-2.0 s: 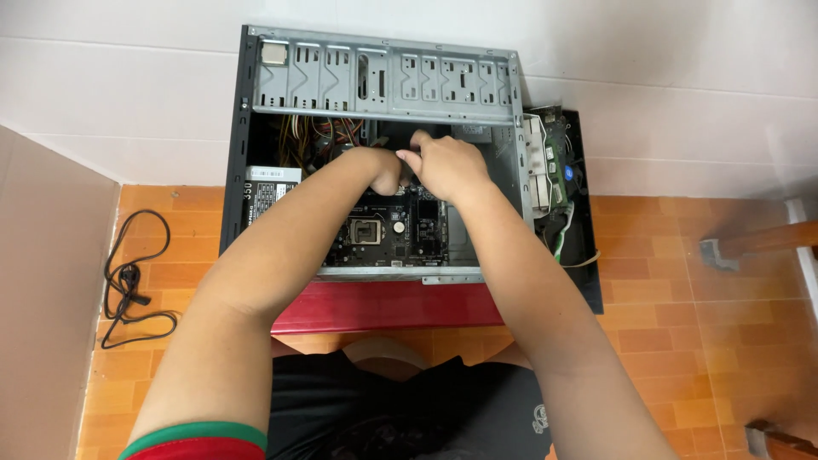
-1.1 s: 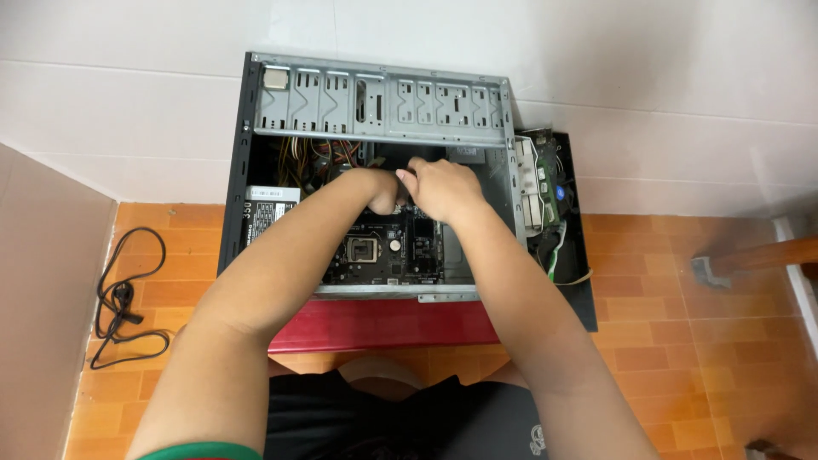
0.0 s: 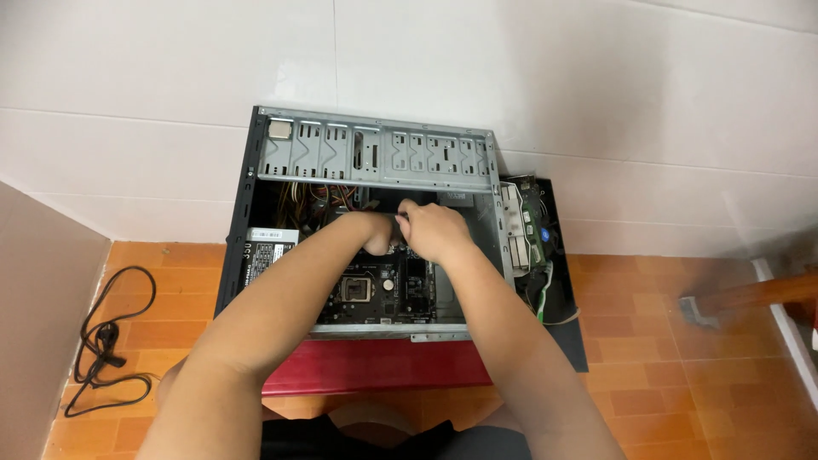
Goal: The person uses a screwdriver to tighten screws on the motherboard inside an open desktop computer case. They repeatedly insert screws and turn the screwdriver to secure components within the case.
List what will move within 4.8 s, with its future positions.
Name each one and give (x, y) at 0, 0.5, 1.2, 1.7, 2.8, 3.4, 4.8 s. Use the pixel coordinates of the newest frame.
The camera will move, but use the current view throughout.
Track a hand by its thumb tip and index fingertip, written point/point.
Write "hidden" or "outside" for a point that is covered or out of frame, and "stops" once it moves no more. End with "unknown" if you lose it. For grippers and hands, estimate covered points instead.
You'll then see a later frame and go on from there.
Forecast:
right hand: (403, 221)/(403, 212) (404, 222)/(401, 217) (411, 217)/(413, 220) (406, 226)/(405, 221) (403, 225)/(402, 221) (403, 231)/(414, 213) (403, 238)/(406, 235)

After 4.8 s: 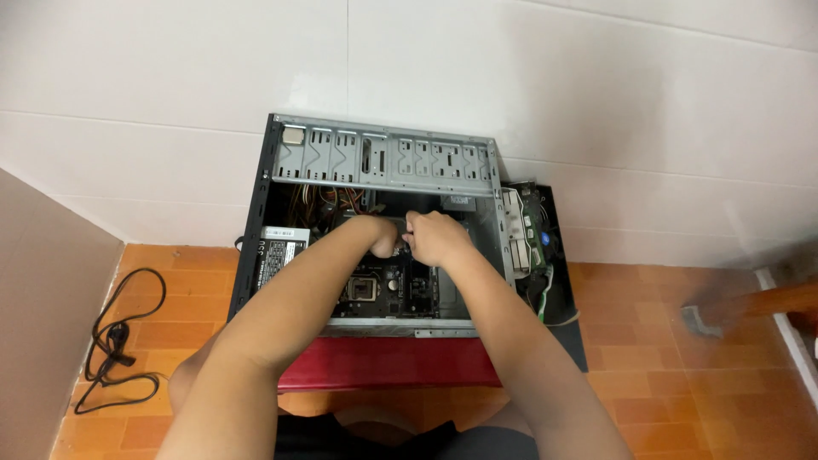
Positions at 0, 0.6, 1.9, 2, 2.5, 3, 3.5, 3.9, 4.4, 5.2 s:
black-handled screwdriver: (404, 234) (416, 231) (615, 304) (599, 309) (528, 347) (525, 345) (569, 302) (548, 269) (466, 198) (435, 173)
small silver screw: hidden hidden hidden hidden hidden hidden (541, 289) (526, 253) (444, 179) (411, 157)
left hand: (387, 252)/(385, 248) (383, 249)/(379, 245) (394, 247)/(392, 236) (395, 246)/(392, 236) (395, 245)/(393, 234) (396, 244)/(393, 232) (394, 243)/(393, 231) (392, 240)/(390, 229) (415, 212)/(414, 213) (407, 161)/(409, 149)
right hand: (408, 236)/(411, 233) (406, 238)/(411, 233) (634, 303)/(606, 287) (591, 299)/(579, 297) (517, 354)/(519, 344) (515, 351)/(518, 339) (545, 290)/(542, 287) (529, 254)/(523, 249) (445, 183)/(440, 180) (416, 158)/(411, 154)

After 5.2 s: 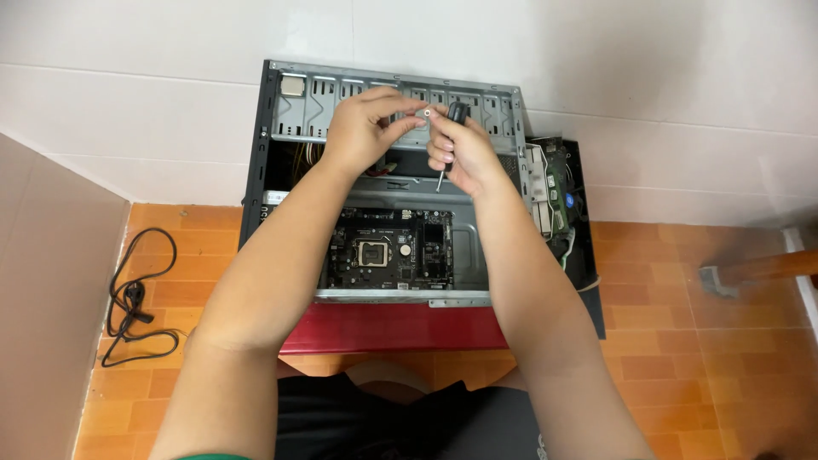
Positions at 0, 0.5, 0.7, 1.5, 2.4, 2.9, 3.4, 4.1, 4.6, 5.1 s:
black-handled screwdriver: (452, 132) (446, 134) (447, 134) (479, 118) (465, 120) (464, 120) (458, 122) (436, 132) (384, 172) (343, 182)
small silver screw: (426, 114) (422, 116) (423, 118) (420, 125) (413, 123) (412, 123) (408, 124) (385, 150) hidden hidden
left hand: (422, 118)/(424, 104) (424, 117)/(428, 107) (423, 117)/(426, 110) (418, 116)/(410, 119) (412, 123)/(402, 122) (409, 121)/(400, 119) (407, 124)/(396, 122) (356, 165)/(363, 165) (323, 183)/(341, 178) (319, 185)/(340, 175)
right hand: (431, 114)/(426, 109) (424, 118)/(420, 114) (425, 119)/(421, 115) (517, 91)/(475, 103) (477, 93)/(457, 109) (480, 93)/(443, 111) (447, 101)/(434, 109) (414, 119)/(410, 123) (355, 184)/(355, 182) (323, 204)/(328, 194)

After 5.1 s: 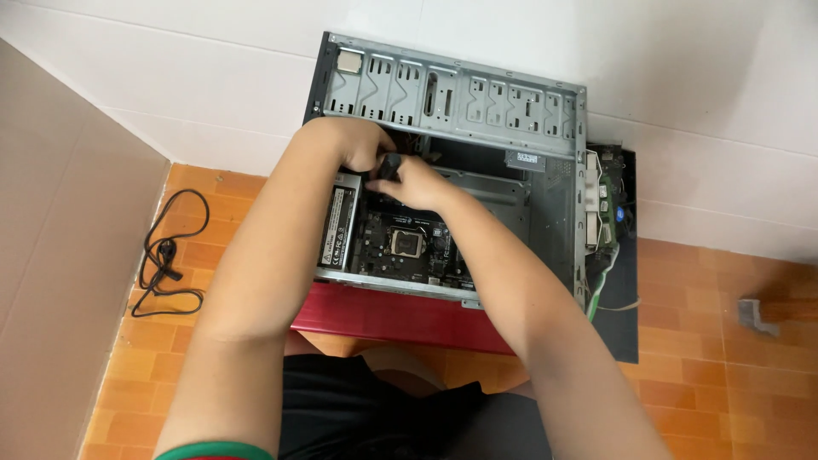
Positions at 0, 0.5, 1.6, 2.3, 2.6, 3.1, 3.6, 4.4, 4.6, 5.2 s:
left hand: (368, 167)/(388, 160) (384, 176)/(385, 150) (389, 175)/(385, 152) (391, 176)/(387, 155) (390, 178)/(387, 159) (382, 185)/(386, 163) (374, 177)/(380, 157) (377, 177)/(384, 157) stops
right hand: (367, 187)/(372, 177) (377, 186)/(380, 184) (399, 202)/(396, 201) (403, 197)/(395, 199) (406, 196)/(396, 201) (388, 186)/(390, 201) (380, 168)/(390, 189) (382, 158)/(389, 185) stops

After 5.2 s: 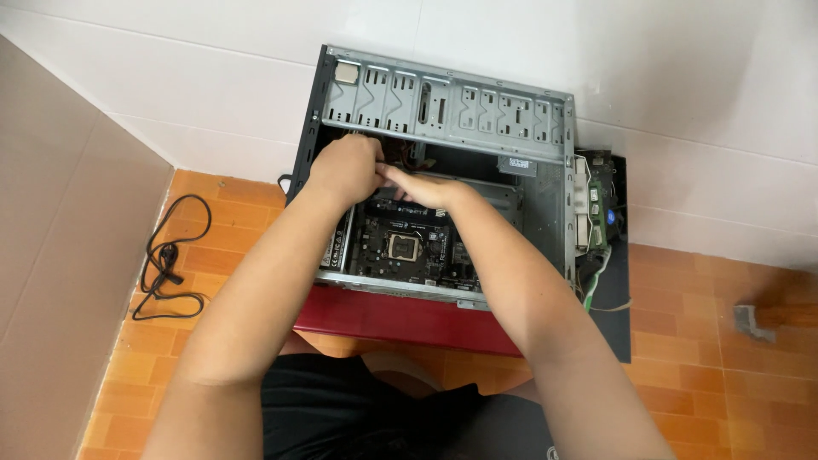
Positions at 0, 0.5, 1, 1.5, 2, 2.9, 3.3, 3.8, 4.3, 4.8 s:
left hand: (380, 180)/(378, 161) (385, 183)/(386, 166) (386, 185)/(394, 174) (393, 191)/(398, 165) (395, 189)/(391, 160) (389, 184)/(391, 168) stops

